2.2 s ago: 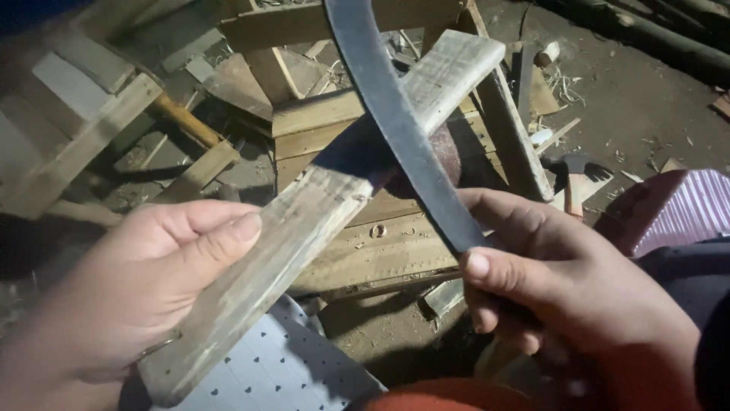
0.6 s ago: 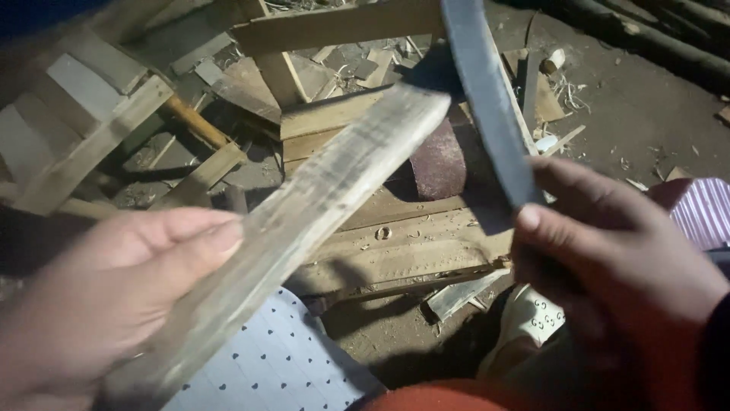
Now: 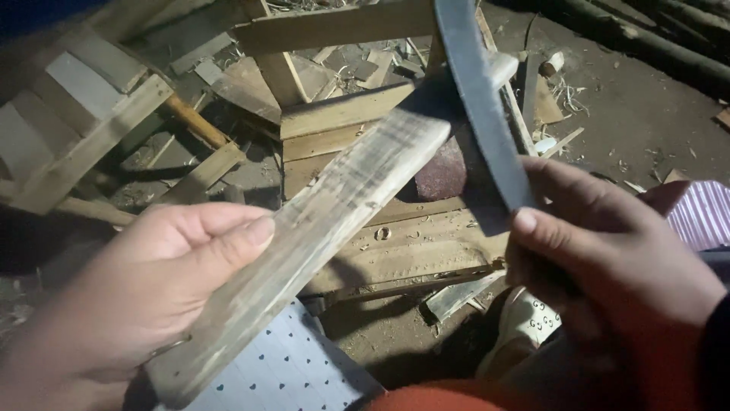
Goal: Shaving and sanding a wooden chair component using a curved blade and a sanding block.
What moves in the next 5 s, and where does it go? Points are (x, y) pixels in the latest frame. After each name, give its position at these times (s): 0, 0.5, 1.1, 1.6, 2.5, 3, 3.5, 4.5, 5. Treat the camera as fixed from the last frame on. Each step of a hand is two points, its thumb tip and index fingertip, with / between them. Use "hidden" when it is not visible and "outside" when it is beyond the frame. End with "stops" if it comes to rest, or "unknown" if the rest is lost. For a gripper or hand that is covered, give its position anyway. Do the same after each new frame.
pale wooden slat: (340, 203) (425, 191) (459, 191) (445, 192) (416, 197) (395, 207) (374, 216) (385, 184) (385, 193)
curved metal blade with handle: (496, 148) (546, 148) (491, 169) (529, 148) (461, 189) (511, 157) (503, 158) (408, 217) (475, 174)
left hand: (267, 241)/(308, 251) (352, 234)/(376, 229) (413, 264)/(436, 192) (383, 268)/(415, 196) (345, 278)/(390, 201) (310, 294)/(368, 214) (284, 297)/(344, 225) (327, 256)/(366, 212) (314, 274)/(358, 192)
right hand: (517, 219)/(501, 173) (563, 220)/(521, 192) (520, 244)/(503, 178) (544, 211)/(532, 160) (488, 261)/(485, 189) (533, 229)/(515, 163) (523, 232)/(524, 171) (435, 291)/(423, 211) (505, 253)/(504, 186)

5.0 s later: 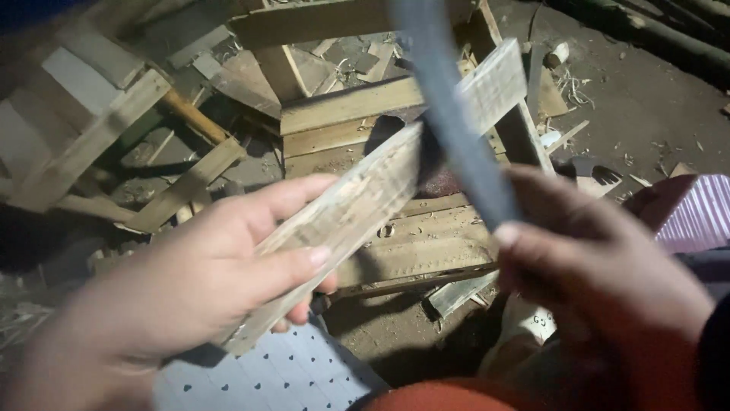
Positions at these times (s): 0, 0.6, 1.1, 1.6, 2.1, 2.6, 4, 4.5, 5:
pale wooden slat: (382, 185) (356, 190) (347, 177) (378, 186) (361, 174) (406, 146) (407, 159) (410, 167) (406, 155)
curved metal blade with handle: (473, 166) (524, 136) (536, 126) (453, 180) (564, 114) (474, 163) (520, 150) (523, 150) (592, 114)
left hand: (309, 268)/(354, 184) (269, 288)/(322, 202) (272, 273)/(323, 187) (311, 269)/(363, 191) (284, 280)/(318, 180) (327, 249)/(350, 158) (292, 277)/(337, 173) (284, 298)/(338, 183) (329, 278)/(355, 193)
right hand: (503, 246)/(502, 178) (547, 203)/(549, 159) (551, 195)/(535, 154) (482, 253)/(480, 185) (577, 183)/(551, 141) (491, 250)/(475, 194) (536, 228)/(513, 183) (545, 227)/(519, 186) (601, 181)/(562, 147)

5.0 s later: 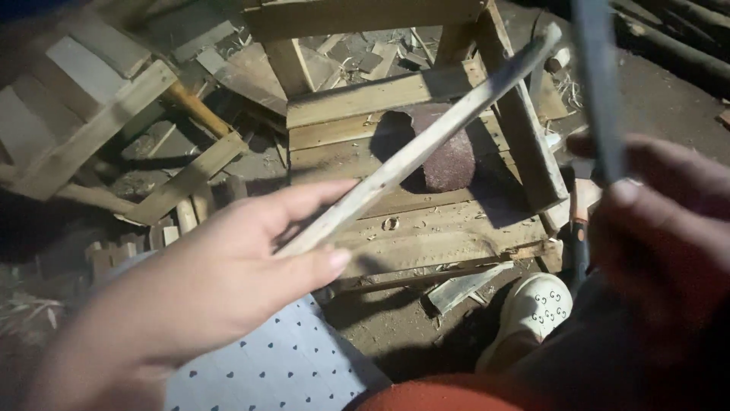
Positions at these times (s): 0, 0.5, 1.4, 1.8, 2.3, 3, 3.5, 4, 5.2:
pale wooden slat: (416, 152) (452, 127) (464, 149) (457, 145) (458, 144) (450, 161) (413, 170) (413, 143) (460, 124)
curved metal blade with handle: (602, 114) (501, 173) (574, 138) (572, 138) (521, 176) (530, 180) (583, 144) (596, 138) (541, 165)
left hand: (337, 272)/(364, 190) (375, 241)/(398, 160) (360, 264)/(416, 187) (353, 264)/(398, 188) (346, 272)/(383, 188) (333, 276)/(384, 204) (286, 293)/(353, 207) (238, 308)/(318, 190) (346, 248)/(396, 148)
right hand: (610, 180)/(572, 147) (519, 262)/(494, 212) (570, 214)/(541, 178) (566, 215)/(527, 174) (526, 261)/(487, 202) (531, 259)/(498, 202) (585, 219)/(554, 174) (599, 208)/(562, 171) (551, 243)/(530, 196)

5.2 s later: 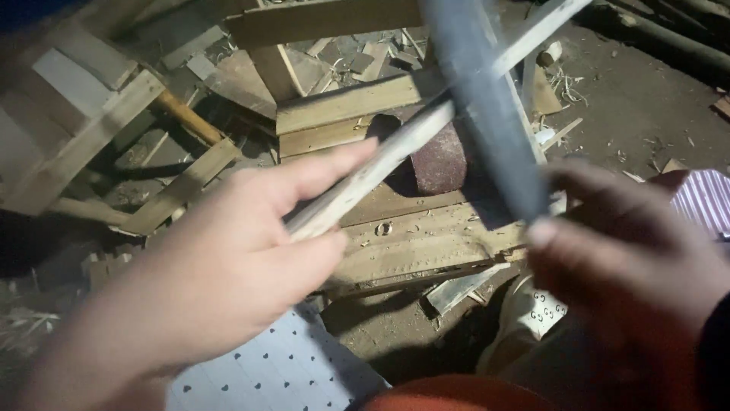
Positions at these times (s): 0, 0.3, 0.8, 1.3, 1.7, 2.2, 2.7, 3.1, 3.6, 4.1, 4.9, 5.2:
pale wooden slat: (431, 121) (437, 124) (422, 121) (424, 126) (260, 131) (365, 139) (411, 156) (415, 150) (404, 148) (382, 168) (394, 178) (410, 185)
curved metal blade with handle: (508, 160) (443, 206) (477, 201) (471, 197) (508, 139) (407, 207) (416, 234) stops
reddish-brown sandpaper: (439, 160) (439, 160) (439, 160) (439, 160) (439, 160) (439, 160) (463, 132) (484, 106) (514, 71) (418, 109) (439, 99) (491, 74)
left hand: (321, 252)/(371, 148) (326, 258)/(384, 221) (319, 254)/(345, 159) (323, 259)/(345, 174) (211, 238)/(252, 147) (335, 174)/(371, 155) (354, 153)/(425, 170) (361, 161)/(423, 160) (354, 164)/(412, 168) (351, 163)/(389, 188) (371, 182)/(405, 188) (380, 202)/(404, 194)
right hand: (532, 236)/(512, 190) (474, 304)/(438, 233) (497, 280)/(466, 234) (506, 269)/(473, 218) (527, 212)/(518, 186) (438, 254)/(450, 191) (448, 149)/(463, 137) (453, 166)/(477, 119) (550, 52)/(552, 24) (412, 174)/(370, 129) (428, 145)/(398, 108) (480, 124)/(450, 76)

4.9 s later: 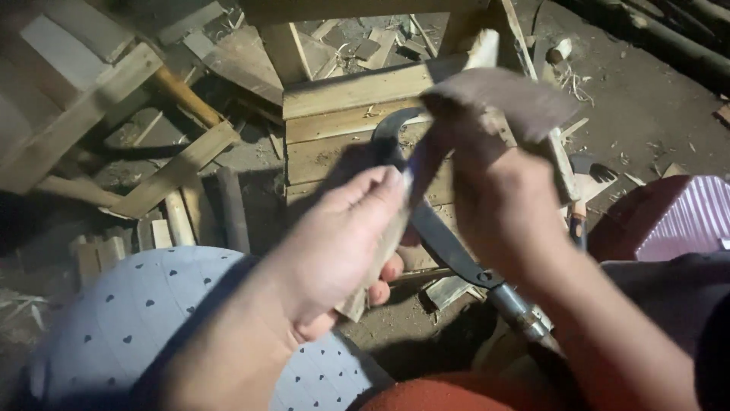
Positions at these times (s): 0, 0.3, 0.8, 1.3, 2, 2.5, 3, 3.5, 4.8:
pale wooden slat: (416, 177) (432, 185) (429, 182) (428, 179) (428, 167) (439, 176) (405, 154) (414, 160) (441, 152)
reddish-brown sandpaper: (500, 100) (544, 77) (534, 93) (535, 103) (491, 120) (515, 106) (459, 153) (447, 164) (542, 102)
left hand: (395, 180)/(425, 188) (402, 202)/(421, 194) (396, 195)/(423, 186) (396, 188)/(420, 184) (398, 196)/(425, 202) (406, 205)/(417, 180) (375, 181)/(404, 184) (370, 199)/(398, 204) (408, 205)/(420, 171)
right hand: (456, 146)/(429, 105) (507, 126)/(482, 74) (475, 132)/(470, 79) (460, 126)/(457, 89) (462, 170)/(450, 171) (474, 137)/(452, 114) (430, 214)/(395, 179) (423, 226)/(381, 182) (481, 149)/(470, 90)

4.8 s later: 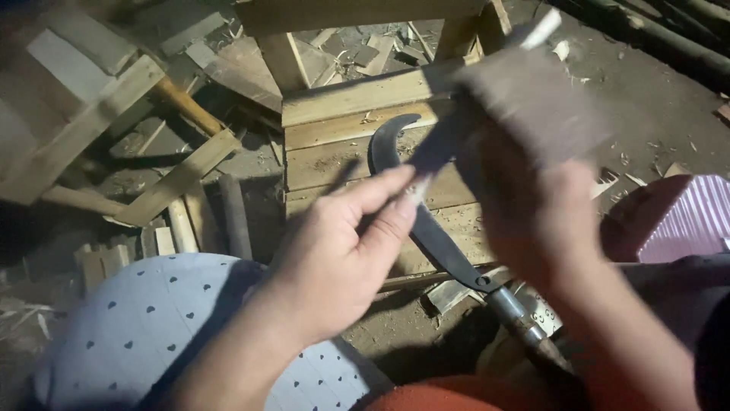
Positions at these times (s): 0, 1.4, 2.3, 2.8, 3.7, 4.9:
pale wooden slat: (439, 154) (428, 104) (462, 152) (470, 127) (453, 163) (456, 195)
reddish-brown sandpaper: (534, 105) (487, 157) (488, 143) (455, 169) (542, 117) (602, 69)
left hand: (408, 207)/(419, 174) (365, 190)/(381, 159) (375, 216)/(389, 203) (400, 217)/(398, 194) (406, 187)/(422, 210) (402, 248)/(454, 215)
right hand: (480, 151)/(467, 93) (453, 215)/(426, 173) (463, 208)/(432, 180) (439, 248)/(402, 198) (475, 131)/(443, 99) (544, 94)/(537, 36)

